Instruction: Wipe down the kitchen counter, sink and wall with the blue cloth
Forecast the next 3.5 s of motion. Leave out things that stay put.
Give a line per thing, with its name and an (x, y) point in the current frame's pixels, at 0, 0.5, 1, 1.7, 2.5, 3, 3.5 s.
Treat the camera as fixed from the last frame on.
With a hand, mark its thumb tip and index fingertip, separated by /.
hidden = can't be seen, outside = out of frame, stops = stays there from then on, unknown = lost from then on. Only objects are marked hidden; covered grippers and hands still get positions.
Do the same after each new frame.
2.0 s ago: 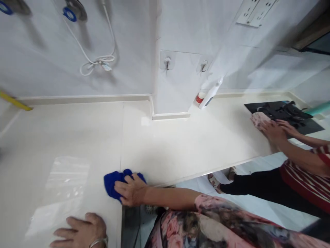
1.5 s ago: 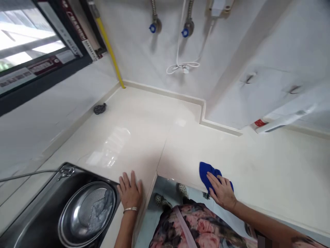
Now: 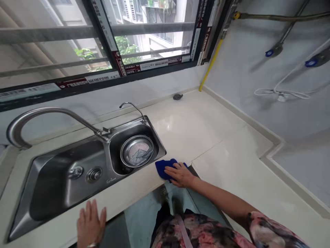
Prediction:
blue cloth: (169, 169) (200, 147) (140, 184) (117, 200) (86, 232) outside (67, 224)
left hand: (104, 208)/(96, 201) (96, 211)/(87, 205) (98, 212)/(89, 205) (79, 243)/(66, 236) outside outside unknown
right hand: (172, 178)/(165, 169) (196, 152)/(198, 146) (135, 197)/(135, 182) (119, 215)/(113, 203) outside/(76, 240) outside (67, 243)/(62, 233)

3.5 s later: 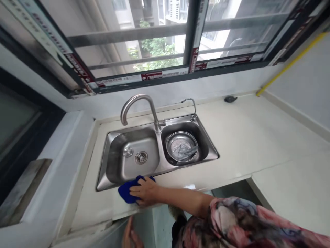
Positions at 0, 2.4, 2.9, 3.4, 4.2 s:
blue cloth: (134, 189) (213, 139) (229, 163) (215, 156) (162, 162)
right hand: (135, 204)/(131, 195) (212, 146)/(209, 142) (237, 173)/(227, 165) (212, 163)/(210, 159) (163, 167)/(159, 163)

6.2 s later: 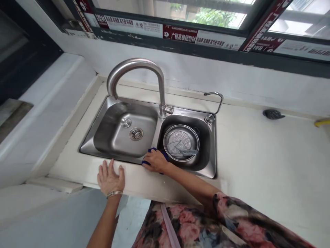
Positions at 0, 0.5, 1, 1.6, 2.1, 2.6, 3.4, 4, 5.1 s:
blue cloth: (151, 157) (201, 174) (226, 144) (230, 141) (231, 137) stops
left hand: (120, 166)/(111, 160) (120, 167)/(111, 161) (144, 165)/(152, 163) (147, 165)/(152, 167) (151, 165)/(152, 167) (154, 165)/(151, 167) (156, 163)/(152, 166) (158, 163)/(155, 167) (201, 171)/(199, 167)
right hand: (144, 165)/(146, 162) (189, 171)/(188, 171) (219, 142)/(221, 138) (221, 141)/(225, 136) (222, 137)/(227, 133) (223, 137)/(226, 132) (223, 137)/(227, 132) (223, 136)/(227, 132) (222, 134)/(223, 131)

